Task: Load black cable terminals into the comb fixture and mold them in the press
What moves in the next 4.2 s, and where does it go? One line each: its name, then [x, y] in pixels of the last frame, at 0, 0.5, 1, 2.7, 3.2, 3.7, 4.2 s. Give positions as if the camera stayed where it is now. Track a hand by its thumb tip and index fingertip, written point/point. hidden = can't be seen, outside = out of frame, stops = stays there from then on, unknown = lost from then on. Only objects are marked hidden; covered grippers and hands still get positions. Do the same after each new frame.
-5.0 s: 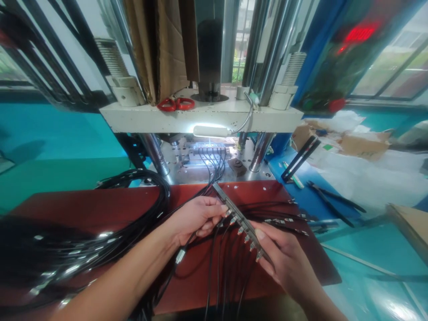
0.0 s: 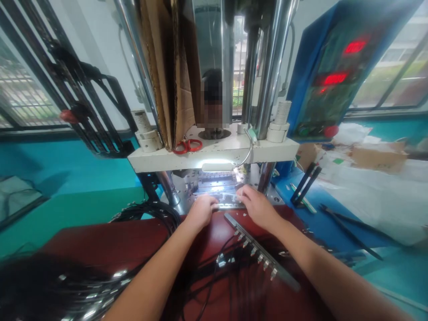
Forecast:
metal comb fixture: [259, 250] [259, 250] [259, 246] [217, 177] stops
set of black cables with terminals: [245, 290] [245, 290] [245, 293] [215, 223] stops
thin plastic molding runner: [236, 195] [299, 237] [395, 300] hidden hidden hidden hidden
left hand: [219, 206]/[219, 207] [217, 203]/[219, 201] [225, 223]/[237, 218] [201, 172]/[199, 173] [203, 171]/[201, 173] unknown

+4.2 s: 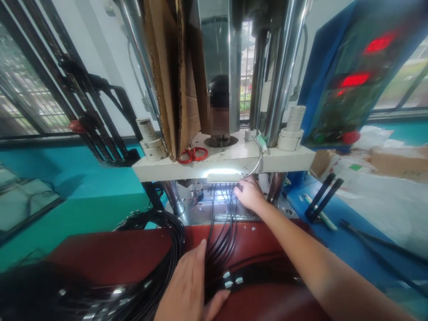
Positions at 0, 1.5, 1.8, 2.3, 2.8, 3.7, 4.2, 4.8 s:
left hand: [219, 288]/[207, 246] [222, 269]/[216, 233] [222, 269]/[217, 234] [221, 269]/[216, 233] [223, 271]/[215, 233] [195, 209]/[209, 195] [211, 190]/[218, 184] [217, 191]/[223, 183]
right hand: [237, 188]/[237, 182] [230, 190]/[230, 184] [224, 190]/[226, 185] [218, 191]/[220, 185] [214, 189]/[216, 186] [238, 186]/[238, 181] [240, 186]/[236, 184] [231, 187]/[230, 186]

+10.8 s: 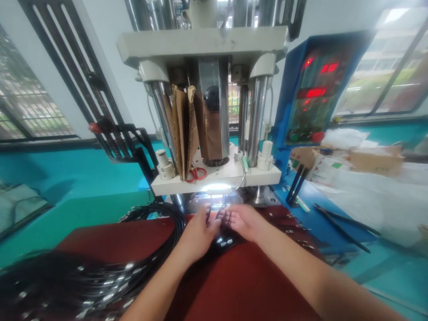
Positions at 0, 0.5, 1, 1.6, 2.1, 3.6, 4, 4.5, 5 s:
set of black cables with terminals: [218, 214] [209, 219] [216, 211] stops
long bundle of black cables: [227, 241] [227, 241] [230, 244] [229, 243] [228, 241] [227, 241] [226, 240] [223, 242] [237, 252]
left hand: [219, 218]/[215, 207] [222, 266]/[222, 239] [219, 251]/[217, 249] [219, 254]/[213, 247] [215, 246]/[215, 244] [219, 250]/[216, 251] [217, 248]/[216, 249] [216, 256]/[215, 254] [256, 249]/[259, 254]
right hand: [225, 211]/[225, 211] [219, 217]/[213, 212] [243, 247]/[236, 234] [240, 235]/[240, 236] [241, 242]/[242, 239] [243, 234]/[239, 236] [243, 235]/[241, 239] [255, 218]/[248, 220] [249, 233]/[235, 222]

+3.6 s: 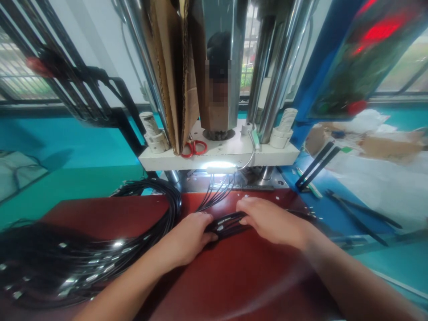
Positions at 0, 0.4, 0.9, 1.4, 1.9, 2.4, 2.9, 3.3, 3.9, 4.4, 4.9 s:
long bundle of black cables: [226, 224] [225, 224] [222, 227] [239, 240] [236, 232] [239, 230] [239, 228] [240, 229] [239, 227] [242, 226] [246, 228]
left hand: [217, 235]/[214, 236] [214, 233]/[214, 234] [214, 248]/[213, 243] [263, 242]/[265, 245] [245, 240]/[252, 233] [239, 228]/[248, 229] [239, 228]/[249, 221] [240, 229]/[248, 221] [235, 223]/[241, 213] [244, 228]/[241, 241] [243, 235]/[237, 254]
right hand: [245, 219]/[240, 220] [246, 220]/[242, 224] [261, 202]/[252, 204] [254, 221]/[238, 207] [272, 235]/[257, 218] [262, 193]/[253, 187] [256, 198]/[251, 194] [256, 201]/[250, 191] [256, 204]/[255, 208] [255, 197]/[253, 199] [248, 203]/[245, 199]

